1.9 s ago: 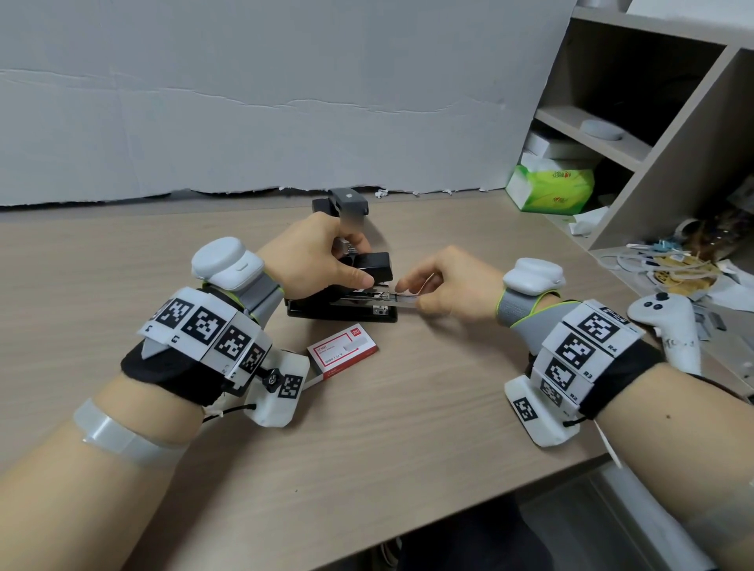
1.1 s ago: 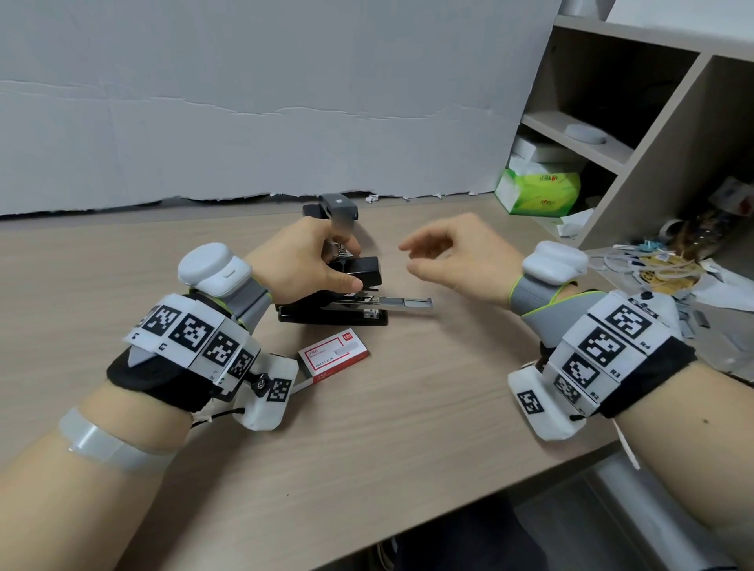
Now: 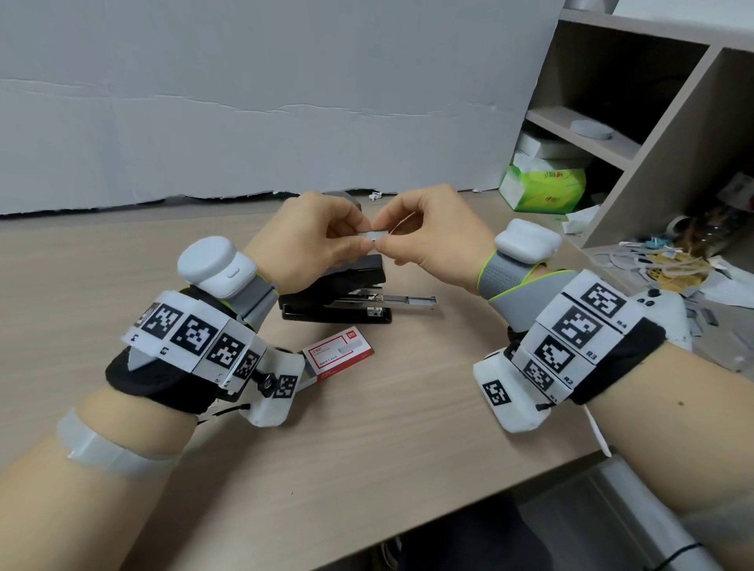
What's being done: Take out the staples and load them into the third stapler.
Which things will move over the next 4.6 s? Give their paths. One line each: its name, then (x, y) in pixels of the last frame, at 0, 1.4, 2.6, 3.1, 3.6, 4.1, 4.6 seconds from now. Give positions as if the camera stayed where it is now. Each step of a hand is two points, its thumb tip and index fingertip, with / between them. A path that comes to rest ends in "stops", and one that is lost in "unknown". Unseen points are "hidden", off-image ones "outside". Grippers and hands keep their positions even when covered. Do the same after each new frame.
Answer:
silver strip of staples: (376, 235) (392, 298) (400, 299) (396, 300) (399, 299) (410, 298) (398, 299)
left hand: (376, 242)/(369, 238) (366, 276)/(368, 256) stops
right hand: (366, 242)/(374, 234) (401, 298)/(388, 296) (410, 284)/(413, 291) (401, 302)/(403, 305) (410, 301)/(408, 297) (435, 294)/(401, 290) (427, 296)/(409, 297)

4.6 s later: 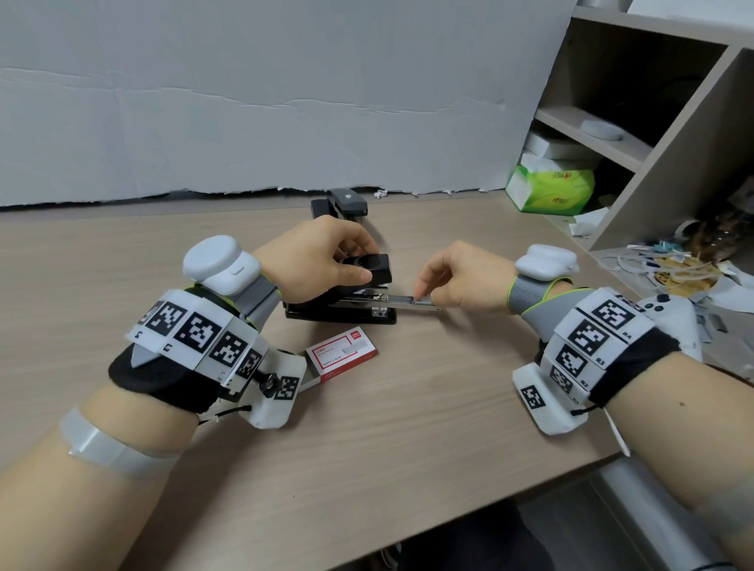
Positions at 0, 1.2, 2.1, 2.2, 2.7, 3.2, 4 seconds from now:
right hand: (434, 297)/(415, 298) (402, 295)/(395, 287) (402, 287)/(403, 280) (402, 288)/(403, 280) (401, 291)/(404, 285) (401, 301)/(393, 291) (401, 301)/(390, 296)

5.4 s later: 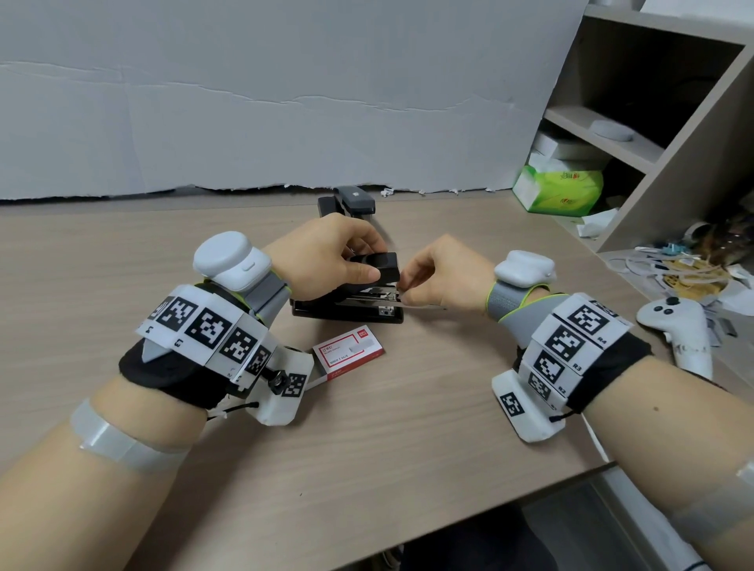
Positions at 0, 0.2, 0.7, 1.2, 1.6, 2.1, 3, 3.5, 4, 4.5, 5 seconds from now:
black stapler with sliding metal tray: (356, 293) (355, 293) (356, 294) (355, 293) (355, 293) (355, 293) (356, 293) (355, 293) (355, 293) (384, 306) (385, 304)
silver strip of staples: (401, 293) (400, 293) hidden hidden hidden hidden (407, 298) (407, 298) (411, 288) (437, 267) (429, 298)
left hand: (379, 273)/(384, 253) (379, 273)/(383, 252) (379, 275)/(384, 254) (379, 273)/(383, 253) (379, 273)/(383, 253) (379, 272)/(384, 253) (379, 272)/(383, 253) (379, 273)/(383, 255) (378, 271)/(383, 253) (437, 274)/(443, 261) (424, 291)/(429, 291)
right hand: (402, 299)/(401, 295) (403, 300)/(402, 297) (405, 302)/(403, 299) (407, 299)/(402, 297) (407, 301)/(401, 297) (398, 303)/(394, 297) (412, 298)/(420, 302) (414, 296)/(433, 291) (418, 286)/(426, 283) (436, 268)/(446, 268) (430, 300)/(440, 307)

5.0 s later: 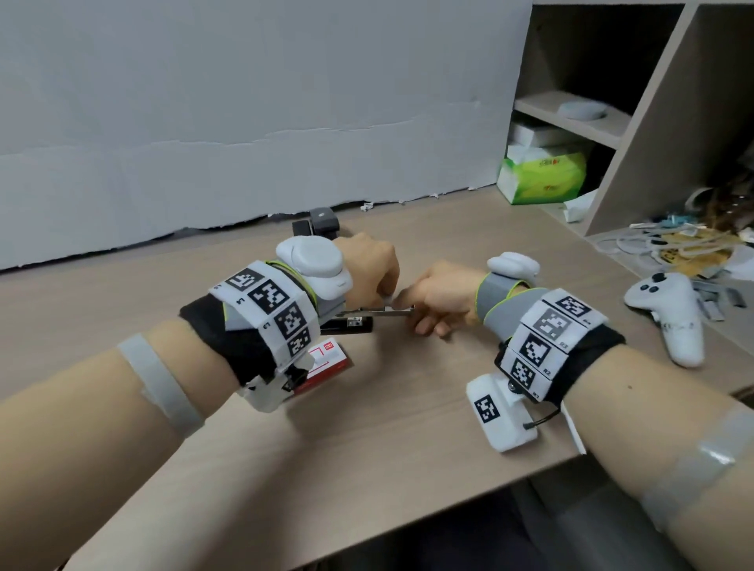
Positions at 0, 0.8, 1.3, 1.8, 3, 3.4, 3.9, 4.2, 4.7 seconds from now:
black stapler with sliding metal tray: (352, 316) (355, 321) (356, 320) (357, 323) (347, 314) (333, 310) (322, 311) stops
silver strip of staples: (388, 305) (389, 307) (389, 307) hidden (376, 309) (374, 308) (370, 309) stops
left hand: (381, 298)/(388, 298) (373, 305)/(381, 301) (371, 306)/(380, 303) (368, 307)/(382, 307) (367, 299)/(361, 298) (378, 294)/(369, 294) (357, 299)/(356, 293) stops
right hand: (393, 307)/(406, 312) (397, 310)/(402, 309) (398, 310)/(403, 310) (385, 309)/(401, 310) (384, 311)/(404, 313) (389, 312)/(407, 312) (362, 308)/(384, 297) (357, 312)/(369, 309) (364, 313)/(371, 306)

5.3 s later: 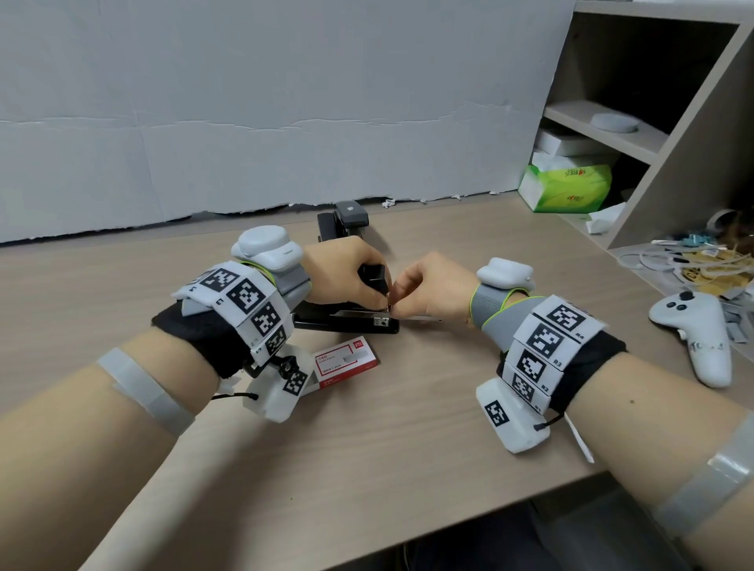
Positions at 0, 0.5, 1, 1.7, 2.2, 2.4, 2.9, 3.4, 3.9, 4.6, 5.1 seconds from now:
left hand: (387, 302)/(381, 292) (382, 305)/(375, 293) stops
right hand: (394, 315)/(393, 309) (398, 314)/(395, 310) (397, 311)/(391, 310) (394, 311)/(397, 312) (390, 324)/(397, 318) stops

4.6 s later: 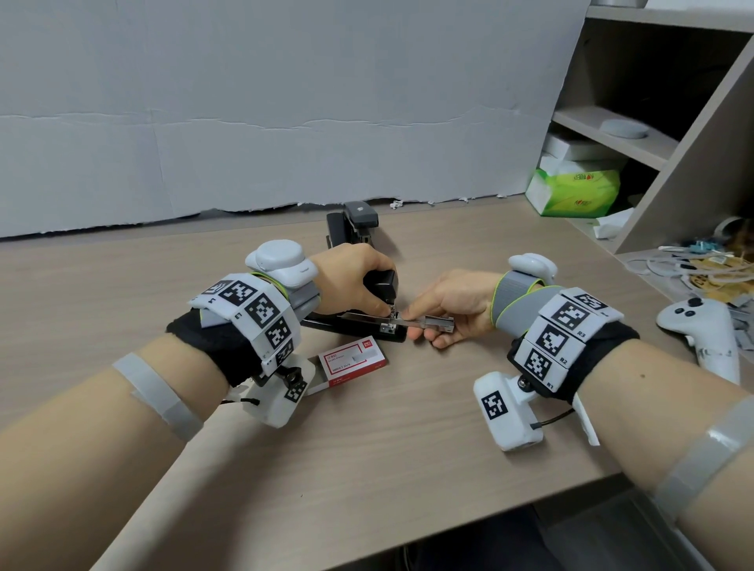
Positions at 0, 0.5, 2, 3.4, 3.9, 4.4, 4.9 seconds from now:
left hand: (388, 311)/(387, 298) (388, 309)/(387, 296) (386, 314)/(385, 300) (393, 298)/(385, 288) (393, 297)/(385, 288) (394, 298)/(385, 290) (372, 298)/(369, 266)
right hand: (400, 319)/(408, 327) (402, 317)/(408, 324) (404, 319)/(402, 320) (388, 316)/(417, 304) (463, 300)/(467, 300) (464, 316)/(468, 319) (464, 294)/(456, 306)

